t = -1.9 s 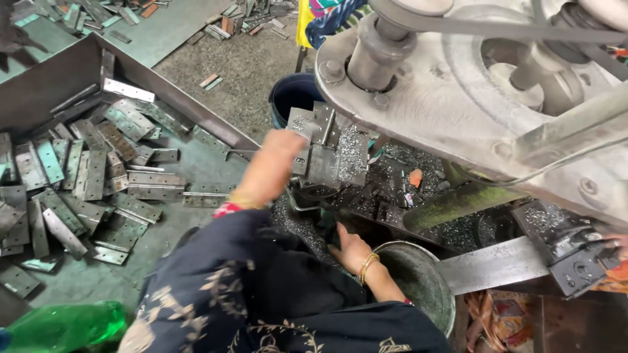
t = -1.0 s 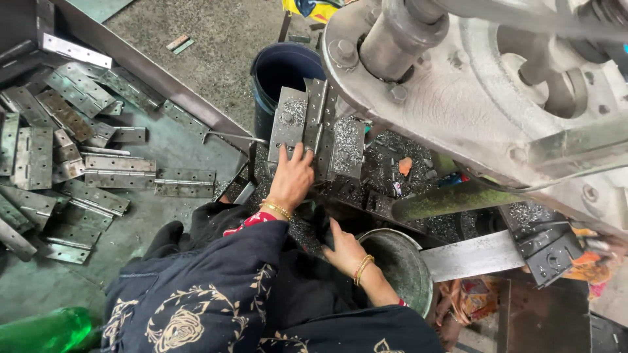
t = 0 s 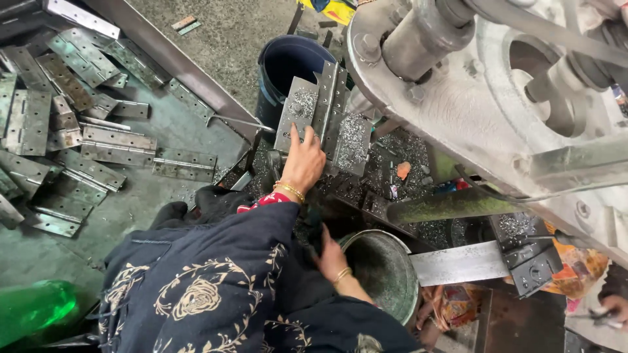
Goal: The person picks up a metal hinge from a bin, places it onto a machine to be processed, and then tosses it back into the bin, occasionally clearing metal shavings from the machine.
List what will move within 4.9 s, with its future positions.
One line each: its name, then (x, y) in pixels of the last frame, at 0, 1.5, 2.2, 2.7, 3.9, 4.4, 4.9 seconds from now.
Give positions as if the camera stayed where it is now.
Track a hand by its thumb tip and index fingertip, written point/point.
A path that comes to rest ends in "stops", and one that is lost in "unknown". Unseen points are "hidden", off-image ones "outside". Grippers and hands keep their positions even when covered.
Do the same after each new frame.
steel hinge: (325, 132) (324, 110) (327, 107) (330, 104) (336, 160) (323, 152) (321, 141)
cloth-wrapped machine lever: (312, 235) (308, 245) (320, 216) (322, 220) (336, 230) (336, 230) (325, 220)
left hand: (319, 157)/(312, 153) (318, 142)/(312, 137) (309, 155)/(305, 153) (326, 137)/(316, 133) (319, 158)/(317, 149) (311, 155)/(308, 138) (309, 170)/(308, 164)
right hand: (311, 251)/(323, 222) (304, 255)/(316, 228) (319, 235)/(328, 206) (320, 239)/(329, 209) (342, 186)/(352, 176) (335, 180)/(336, 161) (319, 236)/(334, 200)

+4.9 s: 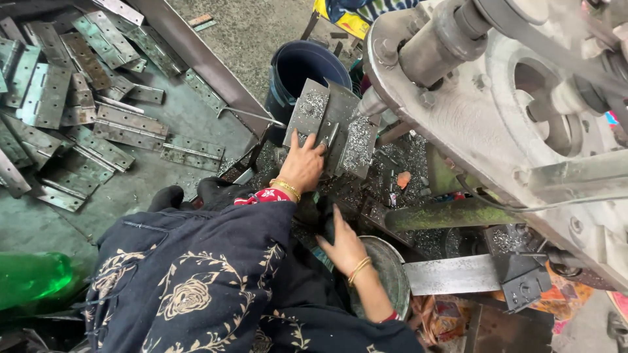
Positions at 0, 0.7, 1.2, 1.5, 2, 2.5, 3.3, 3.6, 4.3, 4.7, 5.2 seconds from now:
steel hinge: (330, 143) (327, 131) (327, 128) (331, 125) (330, 120) (335, 116) (339, 113) stops
steel hinge: (193, 153) (193, 153) (193, 153) (193, 153) (193, 153) (193, 153) (199, 157) (210, 153) (300, 142) (331, 159) (328, 157)
cloth-wrapped machine lever: (327, 222) (320, 225) (317, 231) (311, 247) (318, 233) (317, 247) (329, 226) (329, 226) (321, 224) (319, 229) (322, 230)
left hand: (315, 170)/(315, 164) (317, 159)/(313, 156) (317, 155)/(313, 152) (320, 152)/(317, 148) (321, 158)/(316, 151) (325, 151)/(320, 144) (211, 150)/(217, 144) (204, 157)/(209, 144) (291, 133)/(302, 93) (322, 175)/(319, 161) (316, 182)/(314, 176)
right hand: (320, 236)/(338, 202) (318, 243)/(330, 215) (314, 248)/(326, 218) (306, 259)/(319, 233) (314, 250)/(326, 221) (309, 258)/(325, 233) (322, 243)/(333, 219) (323, 243)/(335, 220) (319, 243)/(329, 214) stops

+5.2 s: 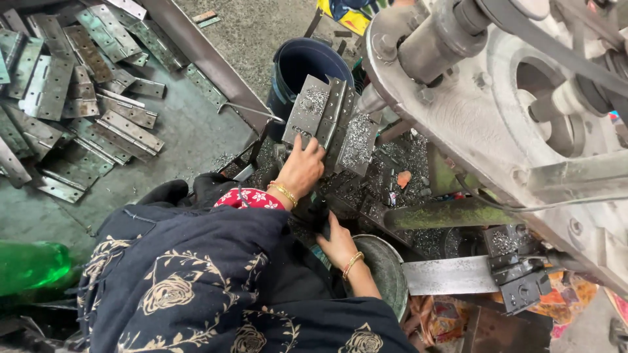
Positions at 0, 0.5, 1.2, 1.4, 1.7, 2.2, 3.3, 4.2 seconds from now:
steel hinge: (328, 145) (324, 137) (324, 131) (321, 133) (318, 127) (316, 122) (322, 117) (325, 106)
cloth-wrapped machine lever: (321, 220) (313, 229) (308, 230) (313, 224) (305, 232) (312, 219) (307, 236) (306, 239)
left hand: (315, 171)/(314, 165) (315, 166)/(311, 158) (316, 164)/(312, 158) (317, 162)/(313, 157) (319, 154)/(312, 150) (321, 159)/(314, 154) (321, 149)/(317, 143) (323, 136)/(319, 131)
right hand: (319, 236)/(329, 206) (313, 240)/(323, 213) (303, 241)/(320, 216) (315, 241)/(327, 209) (308, 248)/(319, 218) (315, 233)/(324, 205) (301, 247)/(319, 223) (303, 251)/(317, 225)

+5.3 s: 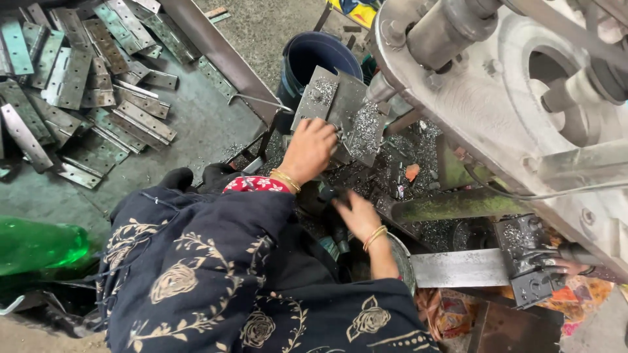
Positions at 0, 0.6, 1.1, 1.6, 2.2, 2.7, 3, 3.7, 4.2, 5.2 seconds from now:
steel hinge: (339, 145) (372, 152) (331, 140) (333, 134) (334, 122) (334, 122) (337, 111) (341, 103) (344, 98) (343, 103)
steel hinge: (141, 126) (141, 126) (141, 126) (141, 126) (141, 126) (141, 126) (141, 126) (141, 126) (141, 126) (115, 136)
cloth-wrapped machine lever: (337, 222) (337, 222) (337, 222) (324, 221) (326, 216) (319, 227) (319, 226) (321, 221) (318, 229) (326, 214)
left hand: (329, 149)/(332, 140) (348, 136)/(349, 133) (323, 166)/(317, 155) (324, 157)/(321, 155) (327, 149)/(322, 146) (325, 145)/(321, 141) (327, 137)/(323, 134) (331, 137)/(325, 134) (328, 134)/(323, 130) (148, 127)/(110, 123)
right hand: (335, 207)/(344, 194) (381, 169)/(386, 159) (331, 186)/(338, 158) (318, 235)/(334, 210) (324, 230)/(338, 208) (314, 241)/(331, 216) (314, 241)/(327, 217) (318, 238)/(332, 215) (321, 238)/(337, 217) (324, 230)/(342, 211)

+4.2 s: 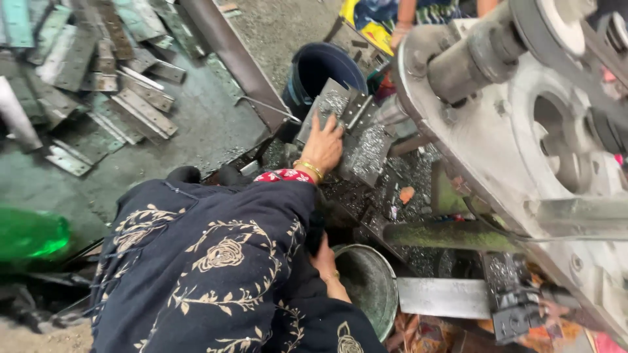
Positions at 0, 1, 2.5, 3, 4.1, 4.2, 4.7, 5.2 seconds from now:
steel hinge: (357, 113) (355, 118) (355, 118) (355, 112) (357, 110) (358, 107) (366, 99) (363, 94)
steel hinge: (141, 115) (123, 122) (345, 158) (340, 154) (340, 151) (341, 149) (347, 140) (346, 135)
cloth-wrapped machine lever: (314, 238) (327, 225) (324, 230) (316, 241) (323, 235) (320, 237) (317, 243) (314, 249)
left hand: (337, 146)/(332, 141) (153, 116)/(114, 106) (326, 189)/(326, 180) (326, 177)/(325, 173) (334, 169)/(329, 165) (334, 165)/(330, 160) (335, 164)/(331, 160) (337, 159)/(334, 155)
right hand: (315, 248)/(333, 228) (322, 241)/(340, 223) (319, 244)/(333, 223) (309, 252)/(325, 230) (317, 249)/(330, 224) (316, 252)/(329, 228) (311, 257)/(329, 232) (306, 259)/(322, 235)

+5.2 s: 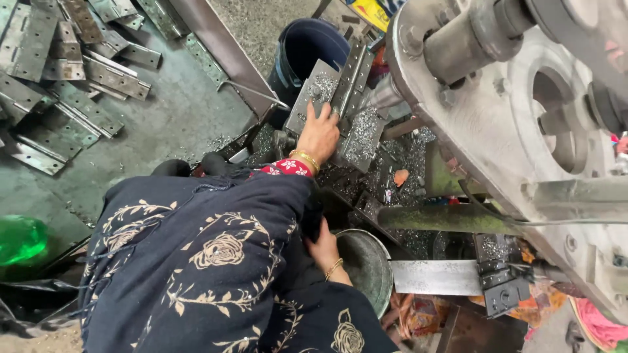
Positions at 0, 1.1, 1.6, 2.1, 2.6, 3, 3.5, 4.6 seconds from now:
steel hinge: (343, 108) (343, 107) (343, 97) (348, 96) (340, 126) (337, 133) (338, 134) (338, 124)
cloth-wrapped machine lever: (312, 226) (308, 226) (319, 211) (305, 227) (321, 204) (320, 206) (328, 217) (328, 217)
left hand: (334, 134)/(330, 131) (330, 137)/(327, 133) (333, 128)/(328, 124) (334, 124)/(330, 122) (322, 156)/(317, 152) (323, 175)/(316, 157) (334, 139)/(334, 128) (321, 150)/(320, 145)
right hand: (305, 236)/(320, 212) (300, 232)/(318, 211) (314, 227)/(324, 202) (301, 236)/(315, 212) (316, 220)/(330, 196) (314, 220)/(329, 198) (343, 186)/(354, 181) (334, 190)/(341, 171)

